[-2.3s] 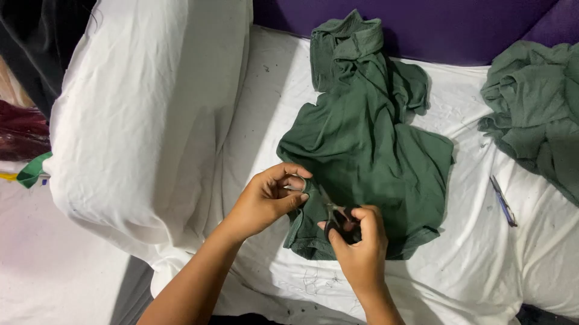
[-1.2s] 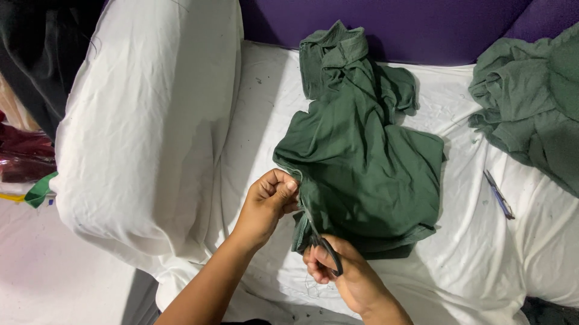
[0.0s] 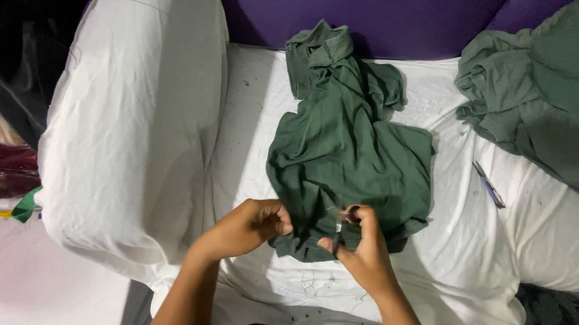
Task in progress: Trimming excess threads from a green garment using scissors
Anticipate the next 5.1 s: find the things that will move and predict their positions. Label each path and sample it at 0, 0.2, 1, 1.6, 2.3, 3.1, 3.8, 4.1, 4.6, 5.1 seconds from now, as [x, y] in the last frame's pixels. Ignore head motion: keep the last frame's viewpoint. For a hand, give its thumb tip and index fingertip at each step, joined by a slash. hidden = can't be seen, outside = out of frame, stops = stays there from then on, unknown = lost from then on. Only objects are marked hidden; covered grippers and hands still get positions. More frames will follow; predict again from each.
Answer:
green collared shirt: [344, 155] [343, 156] [347, 166] [360, 177] [354, 173] [351, 159] [353, 157] [347, 165] [341, 164] [341, 164]
black-handled scissors: [339, 226] [327, 242] [349, 276] [454, 222] [440, 184] [440, 93] [506, 158] [475, 177] [324, 217] [371, 249]
left hand: [290, 227]/[287, 234] [268, 225]/[267, 227] [288, 205]/[288, 200] [312, 288]/[318, 255] [278, 186]/[278, 182] [278, 92]/[280, 94] [221, 173]/[215, 177] [226, 195]/[212, 190] [311, 231]/[314, 211] [312, 224]/[318, 222]
right hand: [323, 242]/[347, 215] [326, 255]/[335, 236] [349, 283]/[343, 273] [436, 233]/[464, 213] [427, 191]/[447, 169] [413, 99]/[432, 97] [485, 155]/[513, 150] [459, 188]/[488, 180] [330, 224]/[338, 208] [356, 262]/[365, 244]

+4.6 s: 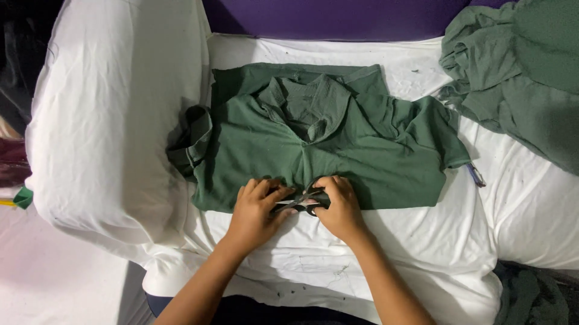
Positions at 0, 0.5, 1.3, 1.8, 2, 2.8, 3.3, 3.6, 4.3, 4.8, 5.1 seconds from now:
black-handled scissors: [305, 199] [347, 227] [382, 203] [352, 178] [365, 170] [326, 182] [316, 163] [293, 205] [363, 180] [366, 221] [342, 160]
left hand: [289, 211]/[291, 192] [289, 204]/[294, 202] [294, 173]/[289, 168] [306, 238]/[306, 245] [310, 267]/[289, 267] [272, 183]/[265, 192] [265, 179]/[259, 168] [258, 170]/[256, 171] [267, 220]/[272, 224] [249, 193]/[247, 192] [290, 282]/[277, 279]
right hand: [312, 205]/[318, 189] [333, 239]/[341, 222] [380, 211]/[394, 195] [354, 183]/[365, 171] [357, 174]/[378, 163] [314, 188]/[329, 171] [299, 173]/[313, 154] [296, 206]/[302, 191] [355, 187]/[373, 173] [351, 232]/[362, 211] [331, 166]/[350, 152]

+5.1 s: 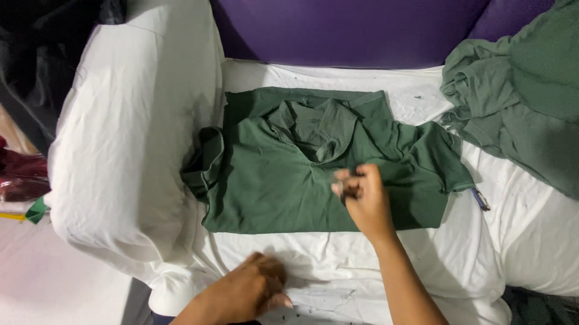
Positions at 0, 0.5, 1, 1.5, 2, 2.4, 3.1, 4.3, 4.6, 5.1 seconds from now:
black-handled scissors: [346, 183] [304, 244] [335, 187] [366, 187] [367, 191] [370, 188] [341, 198] [334, 156] [363, 150] [373, 163]
left hand: [293, 307]/[279, 303] [269, 174]/[268, 145] [240, 184]/[232, 183] [300, 199]/[301, 178] [295, 196]/[297, 188] [306, 193]/[300, 191] [306, 193]/[303, 187] [298, 194]/[312, 174] [297, 192]/[310, 172] [302, 191]/[312, 171]
right hand: [335, 190]/[353, 176] [306, 240]/[310, 231] [325, 190]/[342, 176] [350, 184]/[374, 182] [349, 186]/[374, 181] [348, 185]/[368, 182] [325, 196]/[346, 190] [340, 169]/[349, 148] [359, 155]/[372, 146] [361, 165]/[380, 156]

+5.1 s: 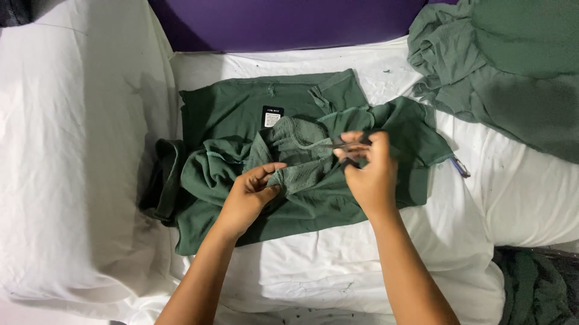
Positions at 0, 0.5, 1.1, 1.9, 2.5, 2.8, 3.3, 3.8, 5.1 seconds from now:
black-handled scissors: [349, 148] [345, 133] [342, 159] [313, 203] [284, 210] [301, 207] [305, 236] [318, 243] [312, 170]
left hand: [279, 189]/[287, 165] [277, 188]/[285, 168] [278, 184]/[285, 169] [272, 176]/[275, 165] [270, 175]/[273, 165] [267, 172]/[271, 163] [261, 172]/[272, 163] [259, 174]/[265, 157] [256, 198]/[253, 198]
right hand: [337, 152]/[355, 140] [331, 135]/[349, 125] [318, 160]/[335, 154] [296, 209]/[313, 197] [273, 200]/[288, 199] [282, 203]/[291, 204] [312, 231]/[309, 223] [297, 255]/[313, 237] [296, 166]/[316, 166]

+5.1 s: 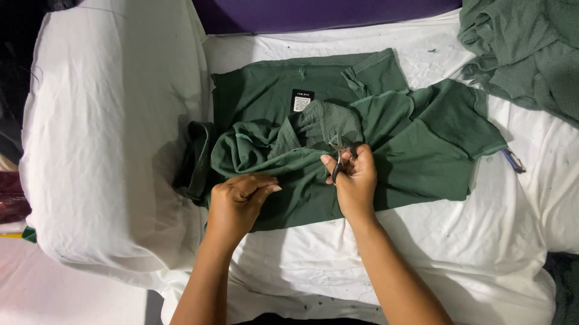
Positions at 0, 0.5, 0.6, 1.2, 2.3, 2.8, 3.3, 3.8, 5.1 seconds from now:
black-handled scissors: [341, 159] [341, 157] [342, 157] [365, 209] [331, 122] [408, 159] [384, 193] [387, 200] [384, 140]
left hand: [281, 186]/[279, 185] [301, 197]/[300, 197] [305, 212]/[306, 224] [280, 173]/[278, 165] [265, 162]/[270, 140] [240, 156]/[236, 143] [249, 170]/[233, 181] [315, 190]/[307, 185] [319, 182]/[312, 182]
right hand: [325, 154]/[345, 155] [326, 155]/[345, 155] [328, 156]/[347, 155] [344, 203]/[357, 201] [317, 138]/[347, 120] [381, 157]/[402, 159] [372, 200]/[383, 189] [370, 196]/[383, 195] [347, 146]/[363, 141]

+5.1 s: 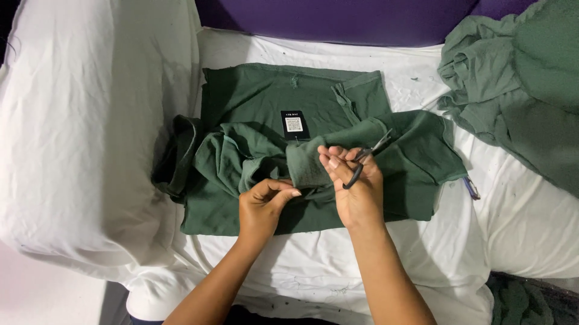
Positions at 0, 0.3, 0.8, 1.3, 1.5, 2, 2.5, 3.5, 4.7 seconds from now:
black-handled scissors: [364, 159] [369, 177] [363, 186] [364, 186] [356, 187] [331, 206] [305, 206] stops
left hand: [299, 191]/[292, 190] [284, 177]/[284, 181] [282, 189]/[282, 185] [287, 199]/[288, 190] [287, 194]/[287, 191] [280, 187]/[281, 187] [281, 187]/[285, 187] [284, 189]/[289, 187] [276, 181]/[278, 187]
right hand: [330, 160]/[345, 157] [339, 174]/[354, 168] [330, 188]/[349, 165] [341, 184]/[343, 173] [332, 185]/[341, 177] [317, 214]/[337, 211] [294, 218]/[323, 213] [298, 213]/[322, 210] [298, 211]/[318, 212]

